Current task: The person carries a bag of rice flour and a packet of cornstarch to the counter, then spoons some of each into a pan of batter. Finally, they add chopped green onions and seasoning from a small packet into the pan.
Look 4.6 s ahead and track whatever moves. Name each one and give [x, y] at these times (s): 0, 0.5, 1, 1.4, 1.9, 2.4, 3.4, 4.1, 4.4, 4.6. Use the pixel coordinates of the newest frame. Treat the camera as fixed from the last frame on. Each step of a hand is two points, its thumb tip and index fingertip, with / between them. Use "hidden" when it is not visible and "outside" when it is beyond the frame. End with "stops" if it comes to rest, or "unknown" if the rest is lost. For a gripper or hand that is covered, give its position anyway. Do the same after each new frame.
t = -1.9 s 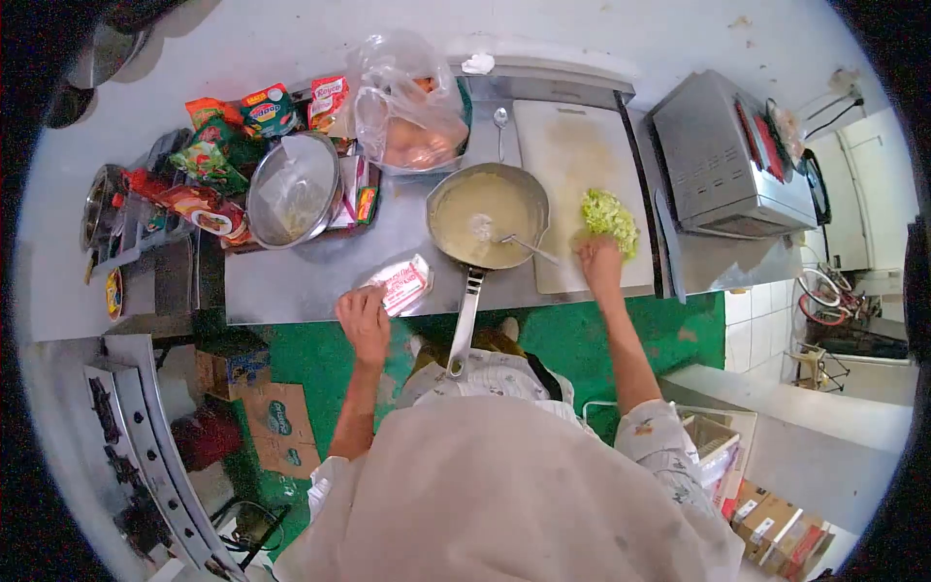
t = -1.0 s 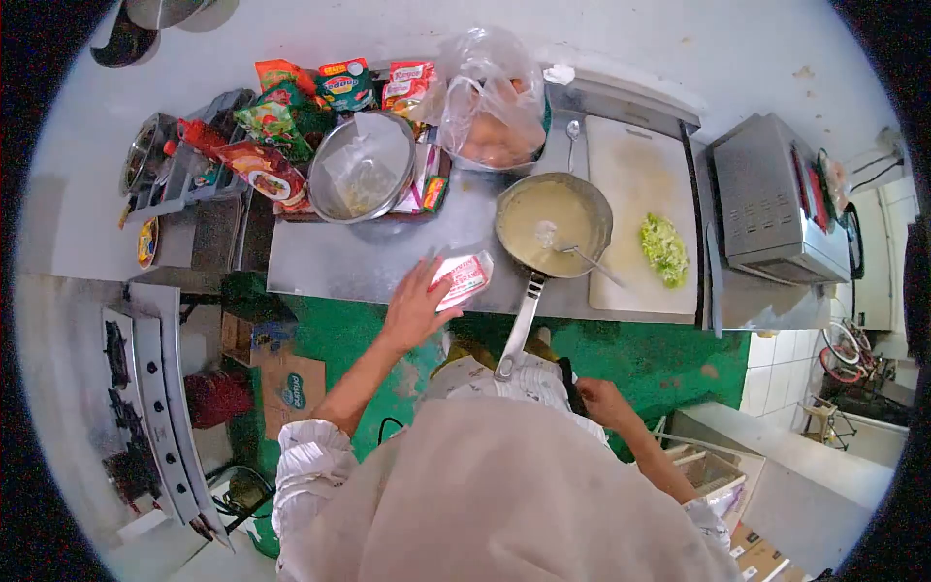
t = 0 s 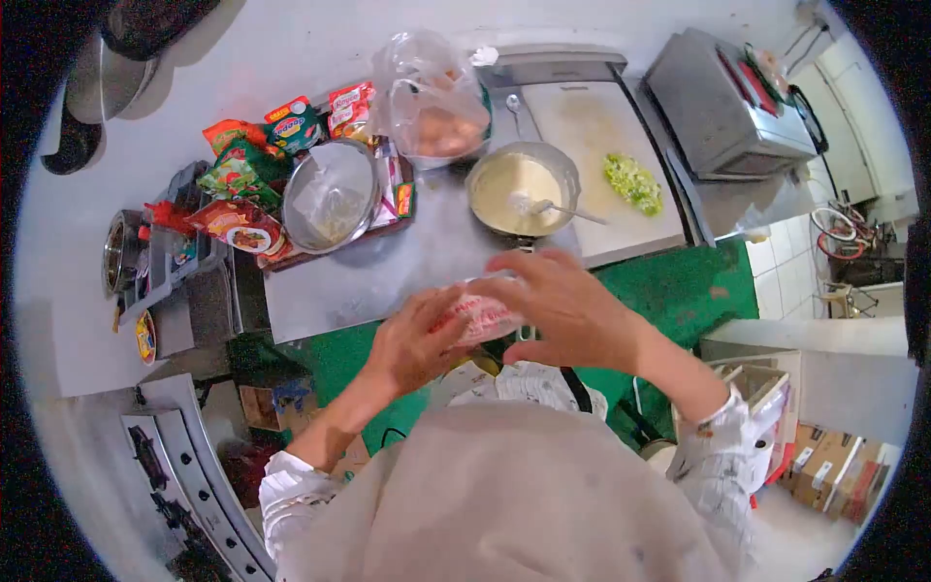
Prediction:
white and red rice flour bag: [477, 316] [592, 442] [572, 446] [553, 453] [558, 472] outside outside outside [733, 569] [727, 557]
left hand: [463, 341]/[461, 315] [581, 449]/[601, 424] [547, 456]/[564, 436] [527, 462]/[542, 443] [545, 473]/[561, 456] [585, 575]/[595, 567] outside outside [741, 569]/[742, 561] [731, 555]/[730, 551]
right hand: [513, 346]/[480, 283] [603, 457]/[607, 410] [597, 484]/[609, 419] [560, 502]/[583, 444] [549, 505]/[548, 481] outside outside outside [732, 571]/[725, 572] [728, 565]/[722, 565]

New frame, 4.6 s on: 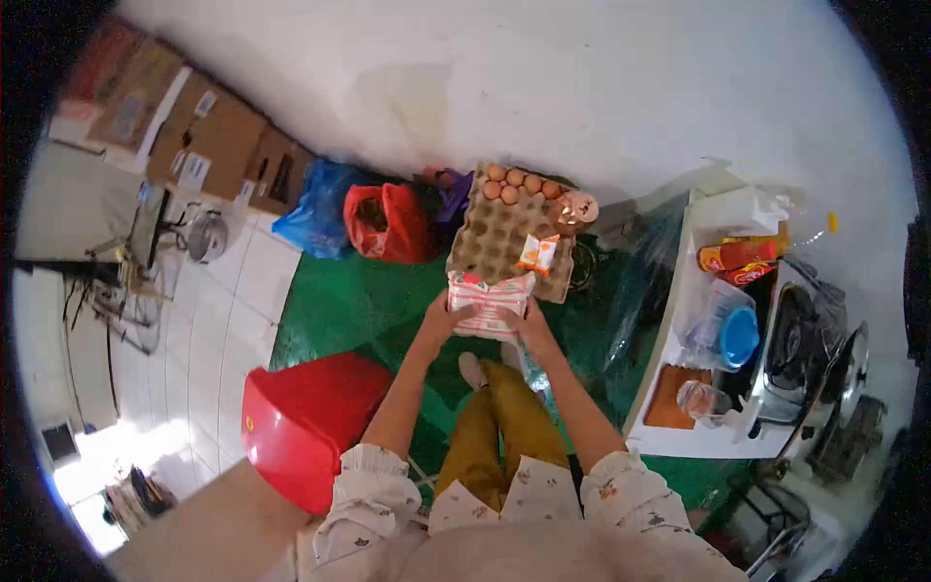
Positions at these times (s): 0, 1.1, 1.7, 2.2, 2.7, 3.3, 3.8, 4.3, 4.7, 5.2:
white and red rice flour bag: [489, 304] [494, 245] [496, 248] [496, 248] hidden hidden hidden hidden hidden hidden
orange and white cornstarch packet: [538, 255] [564, 254] [637, 323] hidden outside outside outside outside outside outside
left hand: [477, 304]/[469, 289] [489, 240]/[476, 222] [622, 314]/[627, 254] outside outside outside outside outside outside outside
right hand: [505, 301]/[511, 284] [562, 259]/[578, 252] [622, 337]/[658, 311] outside outside outside outside outside outside outside

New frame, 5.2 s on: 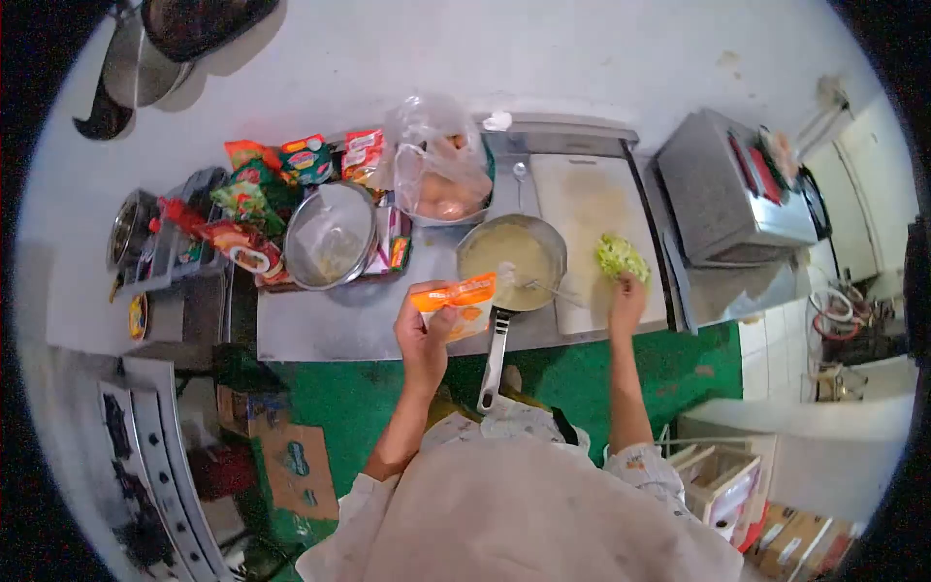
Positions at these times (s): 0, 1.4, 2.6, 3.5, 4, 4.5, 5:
orange and white cornstarch packet: [457, 306] [477, 300] [438, 297] [438, 322] [355, 521] outside outside
left hand: [449, 299]/[444, 285] [490, 295]/[471, 279] [475, 301]/[434, 263] [456, 310]/[425, 276] [370, 488]/[327, 486] outside outside
right hand: [615, 279]/[618, 268] [493, 294]/[487, 272] [484, 317]/[472, 313] [468, 308]/[453, 298] [357, 522]/[346, 524] outside outside

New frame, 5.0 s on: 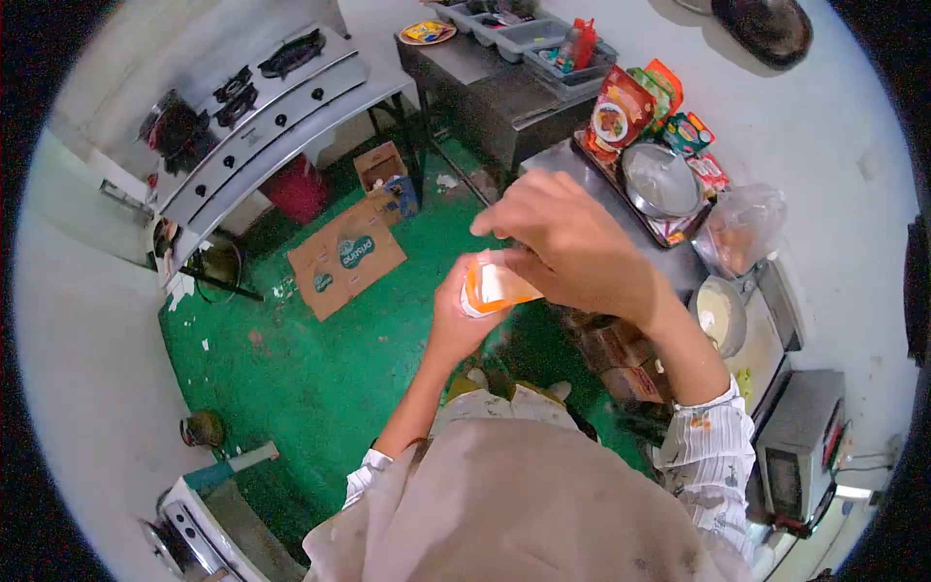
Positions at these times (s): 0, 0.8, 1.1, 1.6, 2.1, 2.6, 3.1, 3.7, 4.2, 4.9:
orange and white cornstarch packet: [496, 287] [587, 268] [646, 281] [686, 291] [660, 264] [703, 255] [726, 279] [728, 294] [723, 298] [713, 298]
small metal spoon: [746, 288] [746, 288] [746, 288] [746, 288] [746, 288] [742, 289] [800, 302] [773, 300] [764, 302] [761, 308]
left hand: [515, 292]/[497, 255] [607, 291]/[591, 247] [657, 299]/[651, 265] [693, 307]/[687, 272] [671, 281]/[661, 249] [705, 260]/[710, 232] [730, 290]/[736, 256] [730, 298]/[740, 275] [724, 313]/[736, 278] [715, 309]/[725, 282]
right hand: [510, 255]/[501, 231] [762, 310]/[762, 306] [721, 361]/[729, 359] [719, 355]/[722, 349] [754, 294]/[756, 295] [745, 294]/[745, 297] [815, 324]/[813, 321] [769, 318]/[777, 308] [765, 317]/[767, 309] [776, 322]/[769, 317]

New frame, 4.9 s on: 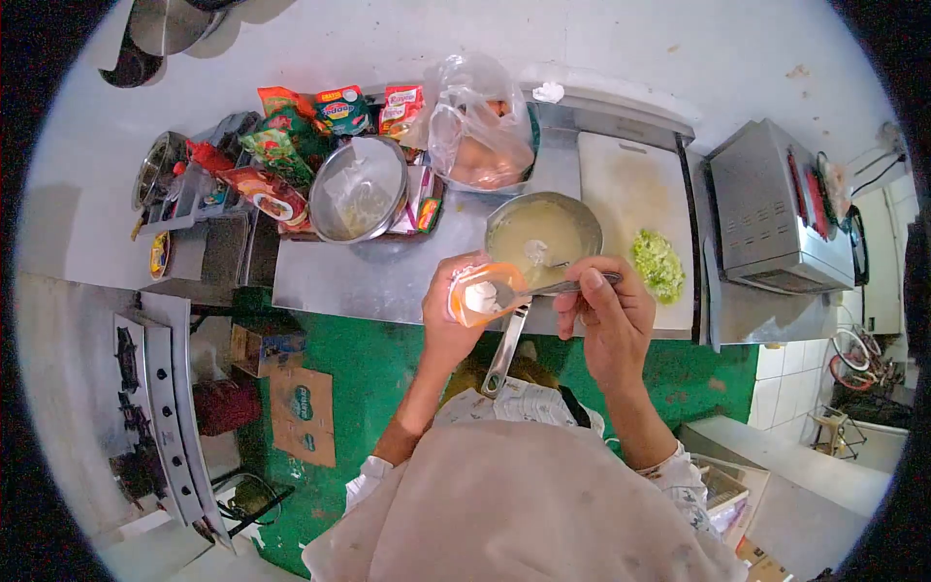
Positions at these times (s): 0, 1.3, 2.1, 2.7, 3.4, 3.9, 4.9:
orange and white cornstarch packet: [484, 294] [440, 290] [520, 315] [400, 441] [301, 576] [299, 549] [299, 543]
small metal spoon: [532, 290] [644, 250] [617, 282] stops
left hand: [505, 298]/[479, 258] [464, 294]/[429, 265] [548, 330]/[522, 277] [452, 446]/[401, 382] [296, 581]/[279, 573] [362, 533]/[349, 532] [286, 542]/[283, 544]
right hand: [595, 267]/[575, 268] [672, 260]/[663, 255] [636, 279]/[645, 258] [416, 438]/[399, 428] [294, 566]/[289, 565] [290, 542]/[288, 538] [290, 530]/[288, 526]

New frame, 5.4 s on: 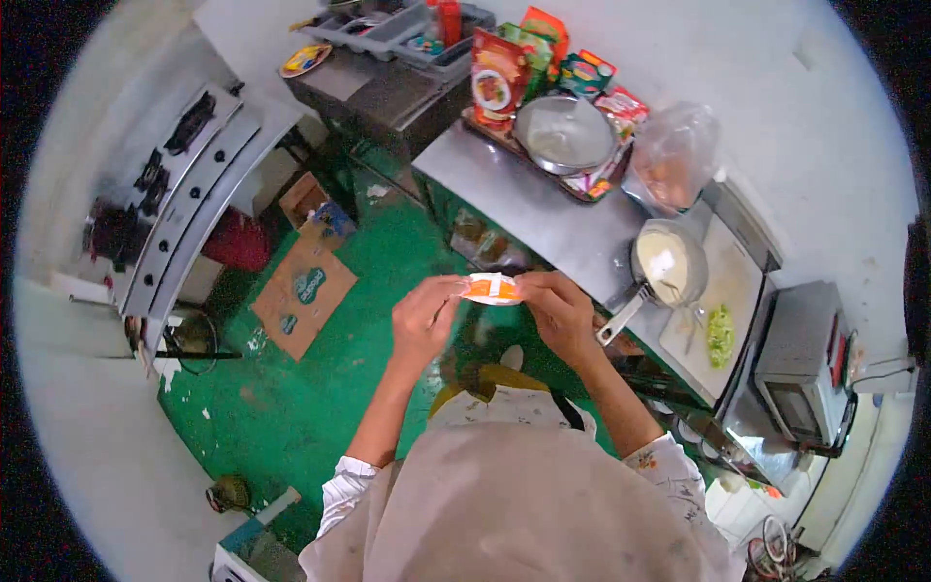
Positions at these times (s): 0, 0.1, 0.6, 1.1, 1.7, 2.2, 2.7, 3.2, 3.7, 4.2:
orange and white cornstarch packet: [492, 290] [518, 275] [526, 221] [453, 183] [553, 220] [564, 219] [565, 214] stops
left hand: [457, 289]/[462, 282] [490, 273]/[494, 266] [502, 208]/[507, 203] [433, 166]/[431, 161] [544, 202]/[544, 200] [547, 214]/[546, 212] [549, 213]/[553, 208] [552, 208]/[553, 205] [558, 205]/[552, 204] [560, 202]/[550, 207]
right hand: [529, 289]/[520, 287] [553, 274]/[546, 267] [537, 263]/[539, 249] [460, 220]/[459, 201] [577, 223]/[577, 221] [579, 237]/[579, 235] [574, 233]/[578, 226] [578, 232]/[580, 226] [584, 221]/[587, 223] [576, 225]/[581, 213]

